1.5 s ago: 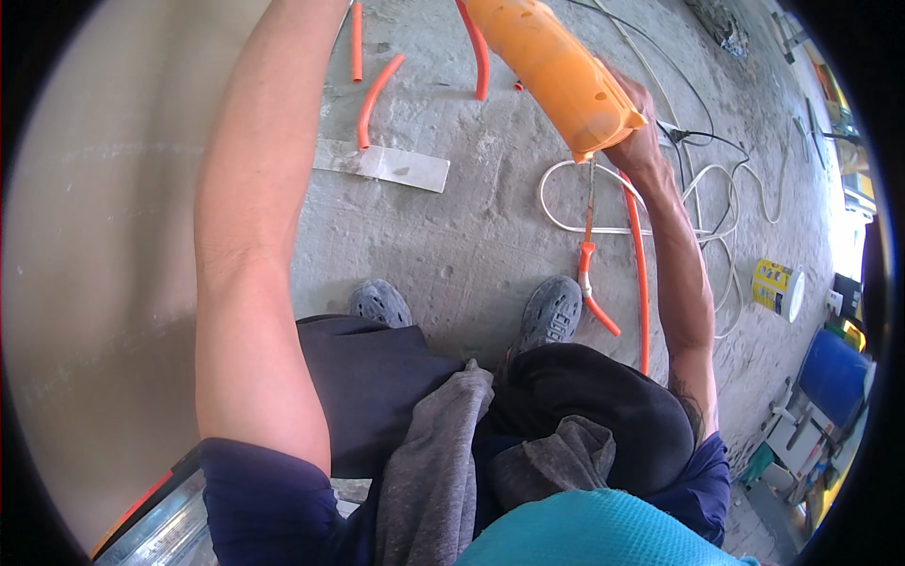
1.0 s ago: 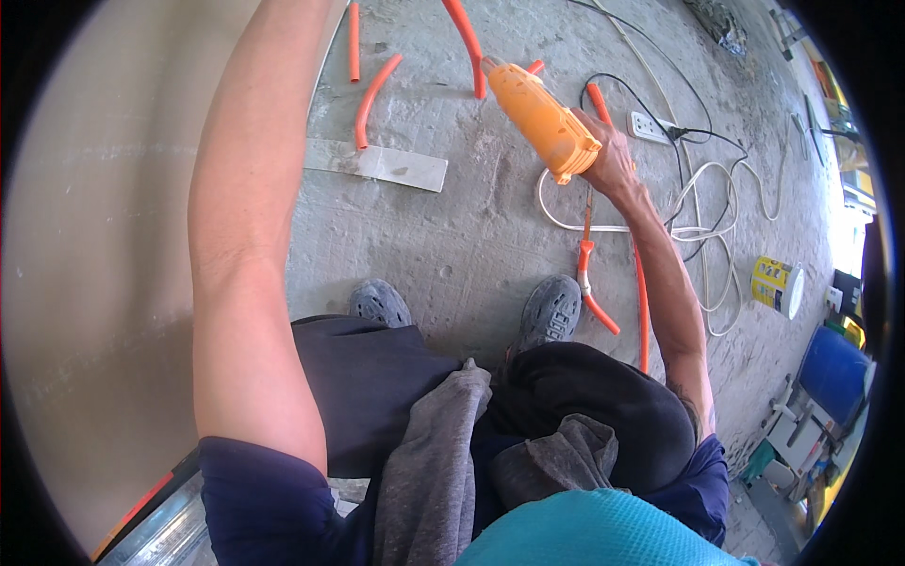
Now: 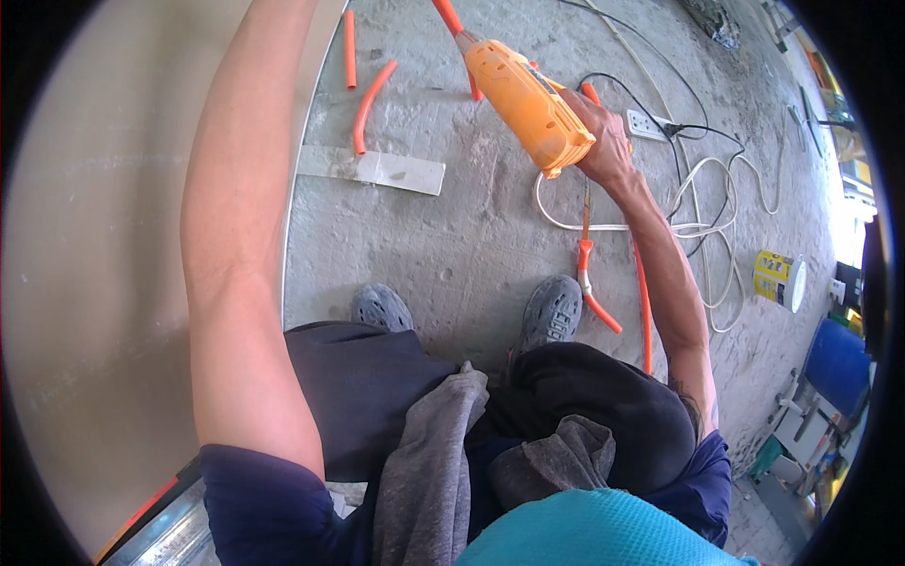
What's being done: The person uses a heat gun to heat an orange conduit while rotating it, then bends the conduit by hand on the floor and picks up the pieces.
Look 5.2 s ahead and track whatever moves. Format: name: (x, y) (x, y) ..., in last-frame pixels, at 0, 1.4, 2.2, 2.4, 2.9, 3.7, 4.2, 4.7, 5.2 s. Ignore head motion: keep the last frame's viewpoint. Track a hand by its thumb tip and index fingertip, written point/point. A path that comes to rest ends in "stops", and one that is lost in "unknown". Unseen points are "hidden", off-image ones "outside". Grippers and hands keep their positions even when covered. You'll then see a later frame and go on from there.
yellow-orange heat gun: (527, 106) (532, 126) (524, 115) (527, 126) (537, 106) (539, 116) (544, 84) (532, 118) (536, 87)
long orange conduit: (452, 24) (455, 40) (433, 45) (436, 45) (440, 45) (432, 50) stops
right hand: (547, 125)/(550, 100) (550, 145)/(554, 123) (555, 140)/(552, 114) (552, 150)/(554, 127) (557, 130)/(554, 108) (545, 139)/(543, 115) (542, 123)/(543, 93) (540, 147)/(542, 117) (536, 125)/(538, 94)

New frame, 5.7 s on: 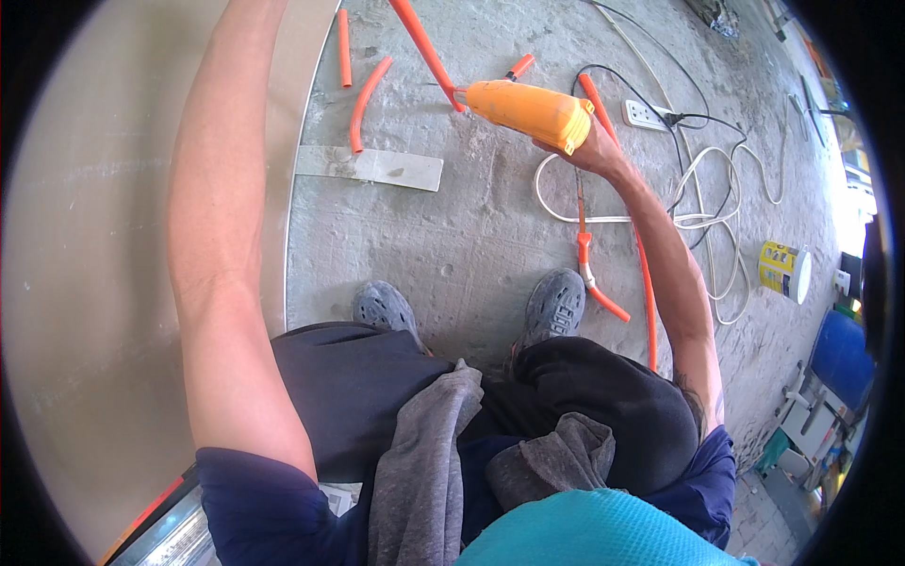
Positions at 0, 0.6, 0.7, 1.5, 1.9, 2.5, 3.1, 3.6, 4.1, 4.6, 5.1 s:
yellow-orange heat gun: (530, 113) (526, 88) (530, 87) (517, 96) (518, 105) (526, 101) (514, 119) (527, 107) (548, 57) (527, 126) (530, 88)
long orange conduit: (424, 48) (419, 49) (419, 49) (410, 52) (407, 55) (425, 47) (417, 52) (431, 50) stops
right hand: (532, 138)/(532, 111) (534, 121)/(531, 95) (535, 120)/(533, 94) (546, 128)/(537, 99) (543, 135)/(538, 109) (550, 128)/(544, 103) (547, 142)/(547, 120) (541, 131)/(535, 105) (544, 97)/(543, 72) (544, 152)/(543, 126) (541, 115)/(538, 88)

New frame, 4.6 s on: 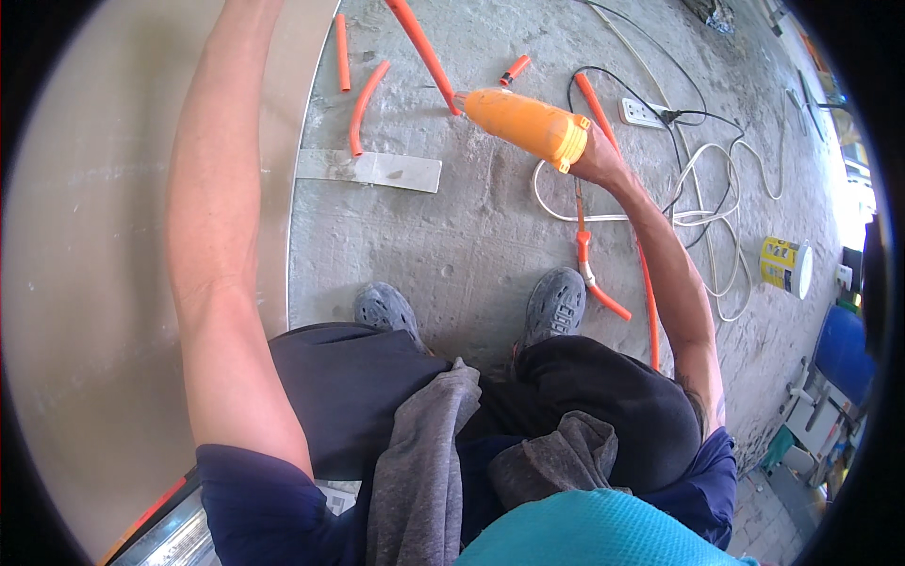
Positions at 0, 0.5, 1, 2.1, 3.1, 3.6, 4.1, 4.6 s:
yellow-orange heat gun: (526, 125) (528, 87) (531, 1) (542, 60) (533, 123) (526, 54) (537, 118) (533, 128)
long orange conduit: (424, 51) (426, 49) (411, 29) (433, 52) (434, 56) (407, 59) (441, 62) (430, 55)
right hand: (544, 150)/(542, 125) (539, 114)/(535, 87) (507, 44)/(505, 10) (543, 95)/(544, 68) (545, 147)/(545, 125) (517, 97)/(519, 70) (545, 144)/(544, 117) (553, 150)/(552, 127)

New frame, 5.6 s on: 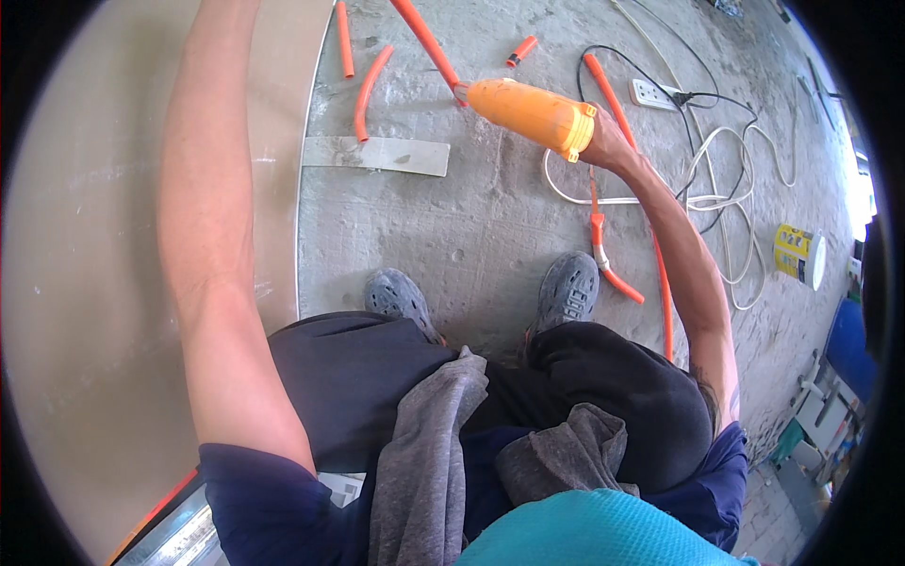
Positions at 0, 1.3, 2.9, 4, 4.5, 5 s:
yellow-orange heat gun: (532, 115) (519, 84) (529, 101) (564, 15) (531, 80) (522, 117)
long orange conduit: (431, 47) (409, 49) hidden (397, 28) (415, 35) (431, 41)
right hand: (557, 140)/(557, 119) (549, 120)/(536, 85) (551, 121)/(549, 97) (577, 63)/(572, 29) (557, 106)/(560, 85) (547, 138)/(540, 107)

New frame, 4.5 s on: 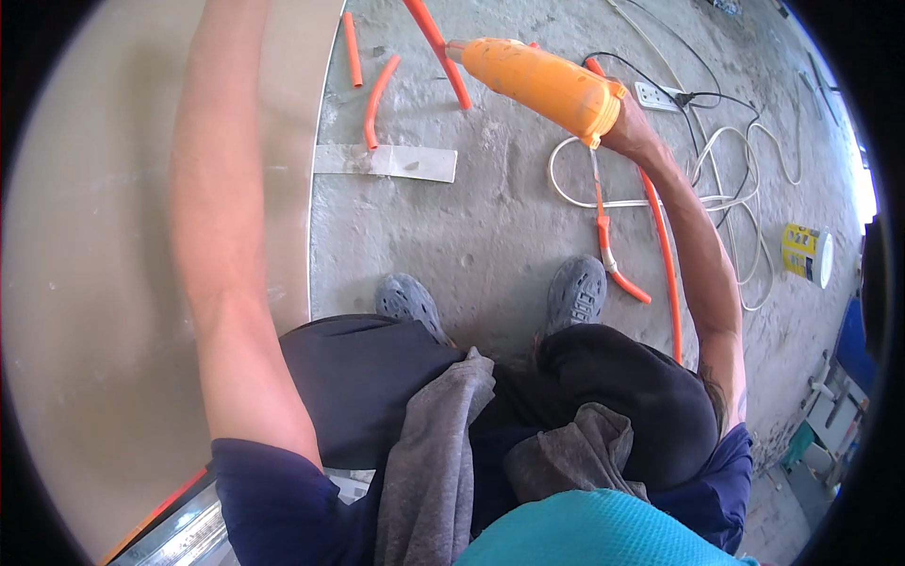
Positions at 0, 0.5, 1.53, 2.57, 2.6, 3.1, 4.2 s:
yellow-orange heat gun: (543, 86) (535, 123) (556, 37) (527, 71) (526, 62) (517, 128) (513, 138)
long orange conduit: (429, 44) (444, 50) (420, 53) (426, 53) (422, 52) (420, 57) (414, 60)
right hand: (569, 112)/(571, 91) (561, 143)/(553, 113) (572, 78)/(570, 36) (554, 109)/(546, 65) (555, 101)/(549, 59) (543, 146)/(533, 109) (532, 149)/(532, 128)

